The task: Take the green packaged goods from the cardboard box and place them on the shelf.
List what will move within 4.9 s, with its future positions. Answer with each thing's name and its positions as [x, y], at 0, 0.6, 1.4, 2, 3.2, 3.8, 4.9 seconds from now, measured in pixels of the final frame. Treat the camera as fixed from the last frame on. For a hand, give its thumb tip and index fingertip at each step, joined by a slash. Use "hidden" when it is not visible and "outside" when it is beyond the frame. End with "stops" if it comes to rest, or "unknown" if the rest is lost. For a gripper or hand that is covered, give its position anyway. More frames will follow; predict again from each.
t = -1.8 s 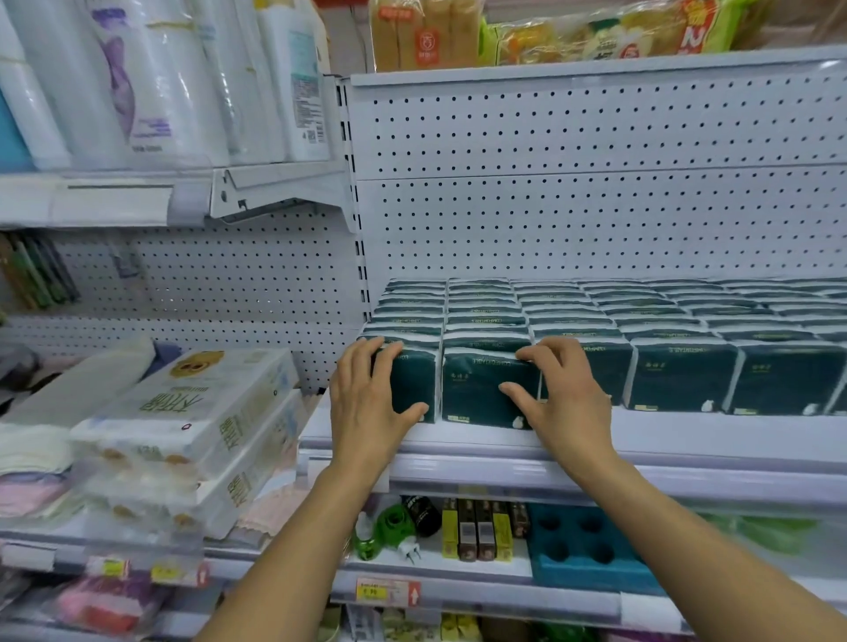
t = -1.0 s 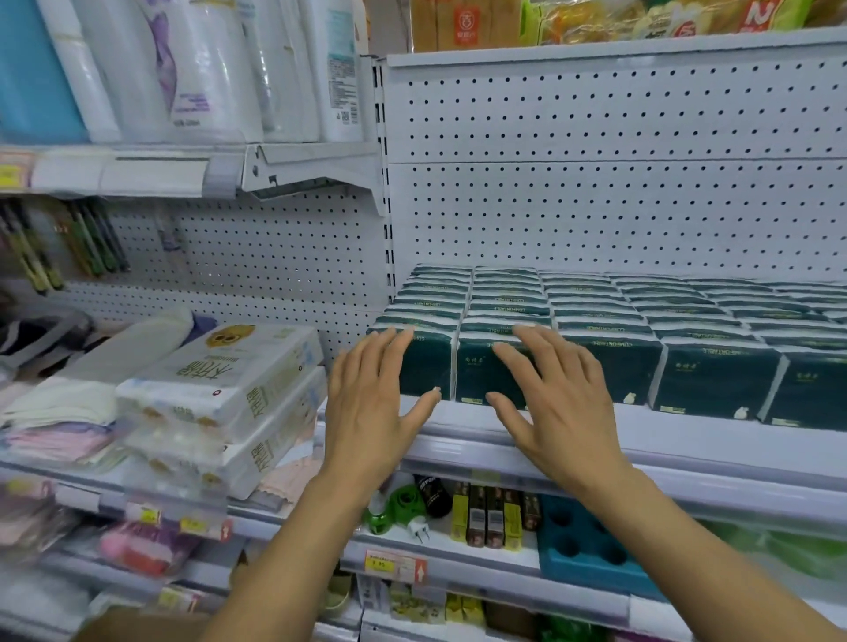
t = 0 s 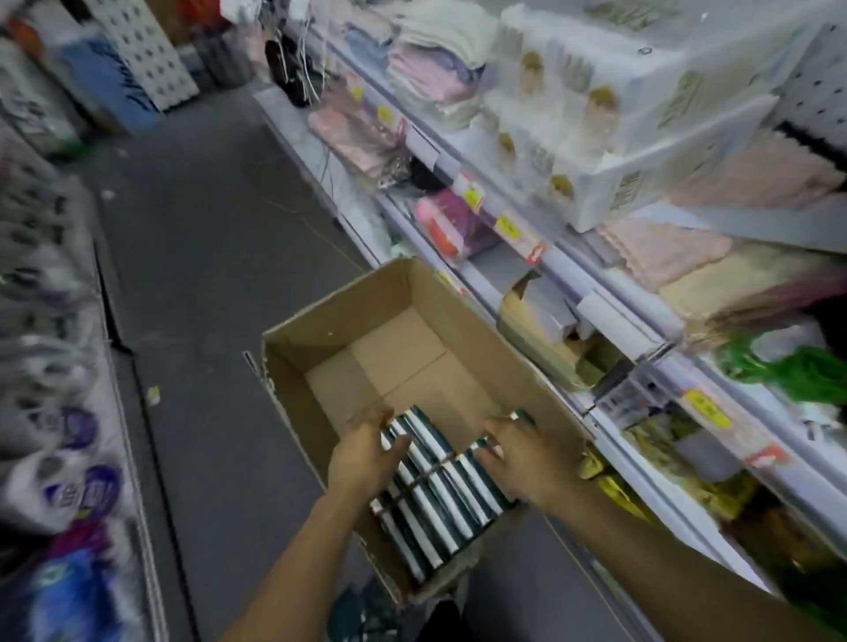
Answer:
green tissue pack: hidden [431, 432] [474, 381] [740, 544] outside outside outside
green tissue pack: hidden [412, 428] [499, 430] outside hidden hidden hidden
left hand: [408, 434]/[390, 409] [410, 425]/[397, 418] [462, 370]/[467, 362] outside unknown
right hand: [473, 441]/[480, 436] [431, 436]/[443, 439] [526, 390]/[526, 375] outside unknown

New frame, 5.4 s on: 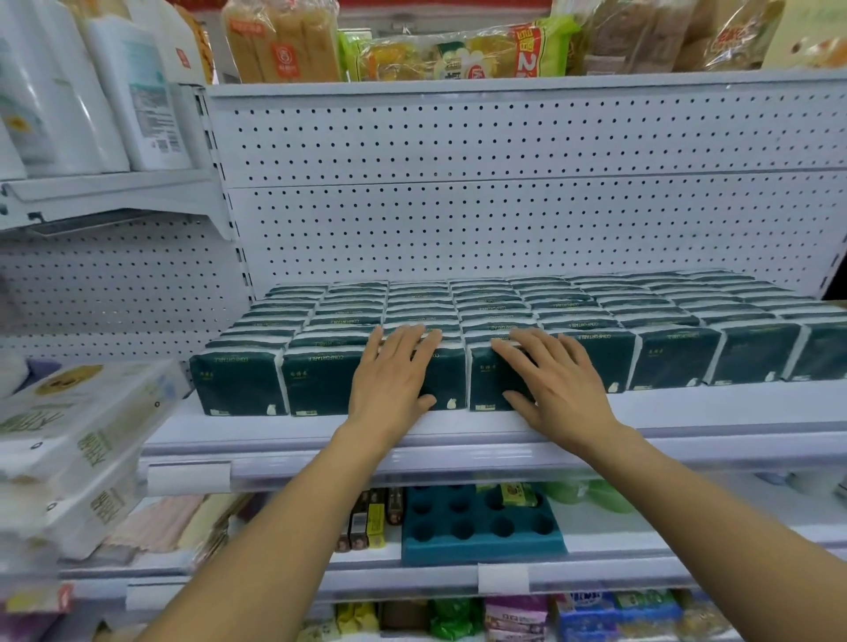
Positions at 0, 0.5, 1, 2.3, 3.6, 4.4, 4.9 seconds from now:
green tissue pack: hidden hidden hidden outside [471, 531] [614, 377] [590, 371]
green tissue pack: hidden hidden hidden outside outside [534, 448] [533, 444]
left hand: [438, 389]/[435, 323] [371, 559]/[335, 483] outside outside [465, 599]/[427, 562] [561, 426]/[495, 384] [539, 401]/[529, 386]
right hand: [509, 396]/[502, 344] [445, 527]/[439, 458] outside outside [495, 547]/[512, 529] [645, 382]/[670, 371] [648, 369]/[674, 352]

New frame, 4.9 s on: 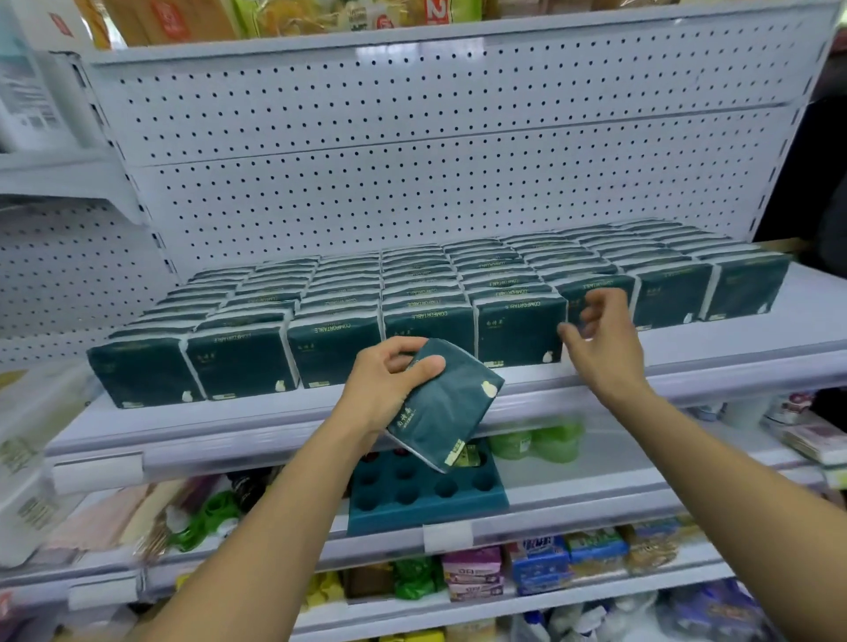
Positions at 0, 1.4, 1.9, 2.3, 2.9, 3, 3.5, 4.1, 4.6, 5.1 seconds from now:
green tissue pack: [443, 404] [601, 324] [588, 318] [597, 318] stops
left hand: [444, 360]/[438, 347] [526, 355]/[532, 288] [515, 357]/[518, 294] [542, 353]/[530, 287] [347, 584]/[289, 515] [276, 629]/[207, 560] outside outside outside outside
right hand: [561, 320]/[585, 301] [621, 340]/[621, 291] [607, 331]/[598, 291] [607, 331]/[608, 279] [406, 529]/[382, 465] [327, 562]/[307, 496] outside outside outside outside

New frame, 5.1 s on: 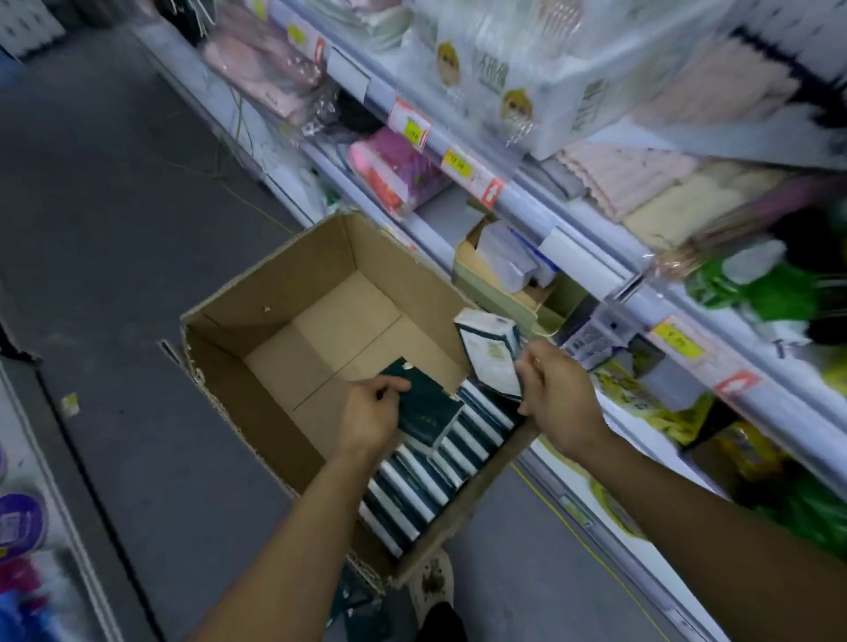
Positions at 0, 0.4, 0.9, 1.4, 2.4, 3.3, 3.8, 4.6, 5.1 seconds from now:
green tissue pack: [490, 353] [680, 463] hidden hidden hidden hidden hidden hidden hidden
green tissue pack: [421, 401] [620, 531] hidden hidden hidden hidden hidden hidden hidden
left hand: [391, 385]/[411, 387] [636, 461]/[632, 472] unknown
right hand: [522, 354]/[531, 373] [790, 520]/[763, 475] unknown

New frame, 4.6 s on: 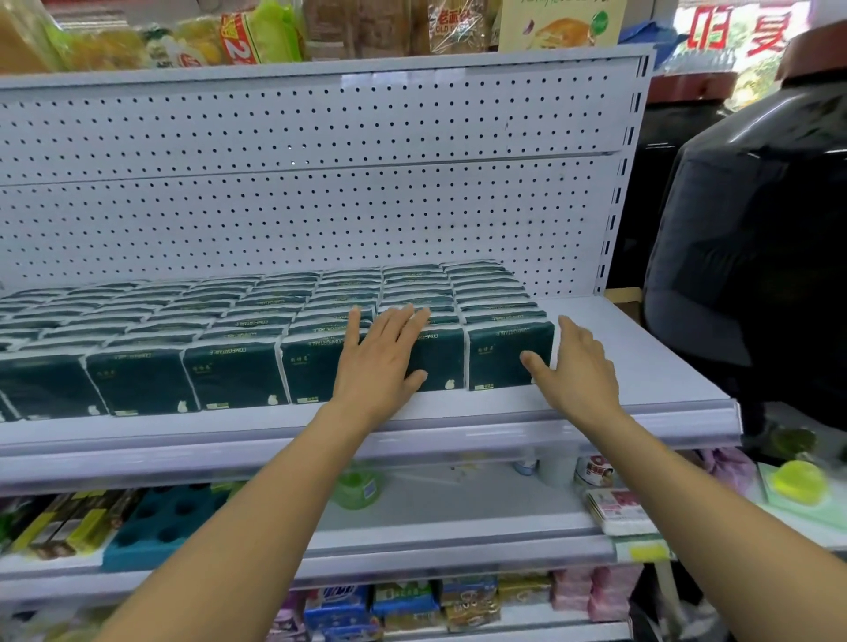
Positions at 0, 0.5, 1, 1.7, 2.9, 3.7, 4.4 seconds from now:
left hand: [424, 362]/[422, 301] [319, 474]/[281, 402] outside outside outside outside outside
right hand: [527, 352]/[556, 322] [361, 444]/[360, 378] outside outside outside outside outside

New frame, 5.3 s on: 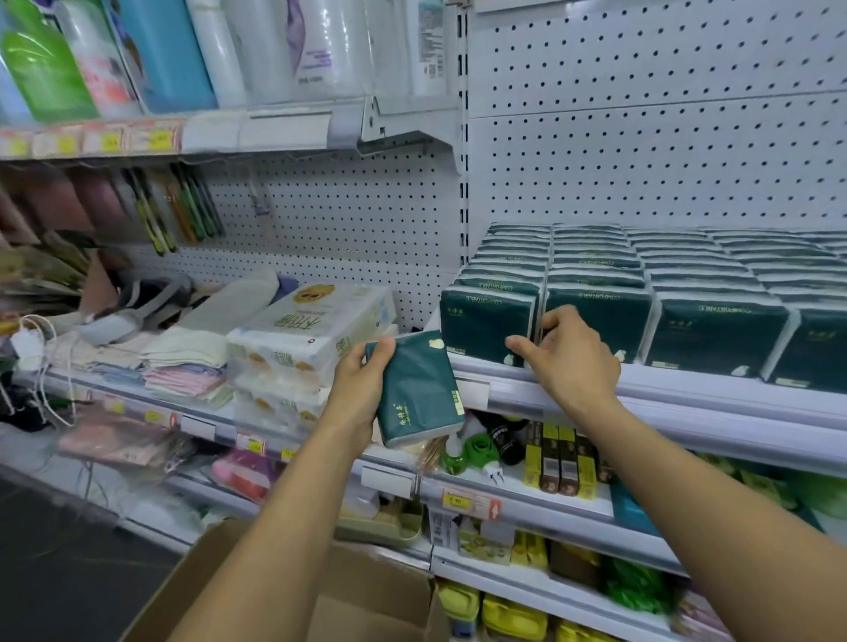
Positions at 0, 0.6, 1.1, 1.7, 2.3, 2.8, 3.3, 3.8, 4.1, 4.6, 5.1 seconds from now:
green tissue pack: [418, 387] [543, 356] [591, 338] [586, 336] stops
green tissue pack: hidden hidden hidden hidden hidden outside outside outside outside [383, 576] [556, 532]
green tissue pack: hidden hidden hidden hidden hidden outside outside outside outside [350, 617] [496, 575]
left hand: [392, 334]/[394, 343] [460, 300]/[444, 293] [500, 332]/[488, 279] [505, 328]/[490, 282] [467, 402]/[441, 346] [350, 585]/[320, 530] outside outside outside [344, 545]/[346, 553] [512, 491]/[494, 484]
right hand: [511, 331]/[545, 328] [569, 348]/[584, 353] [621, 340]/[647, 309] [619, 348]/[632, 309] [513, 411]/[516, 366] [394, 553]/[391, 507] outside outside outside [369, 592]/[386, 532] [553, 494]/[553, 490]

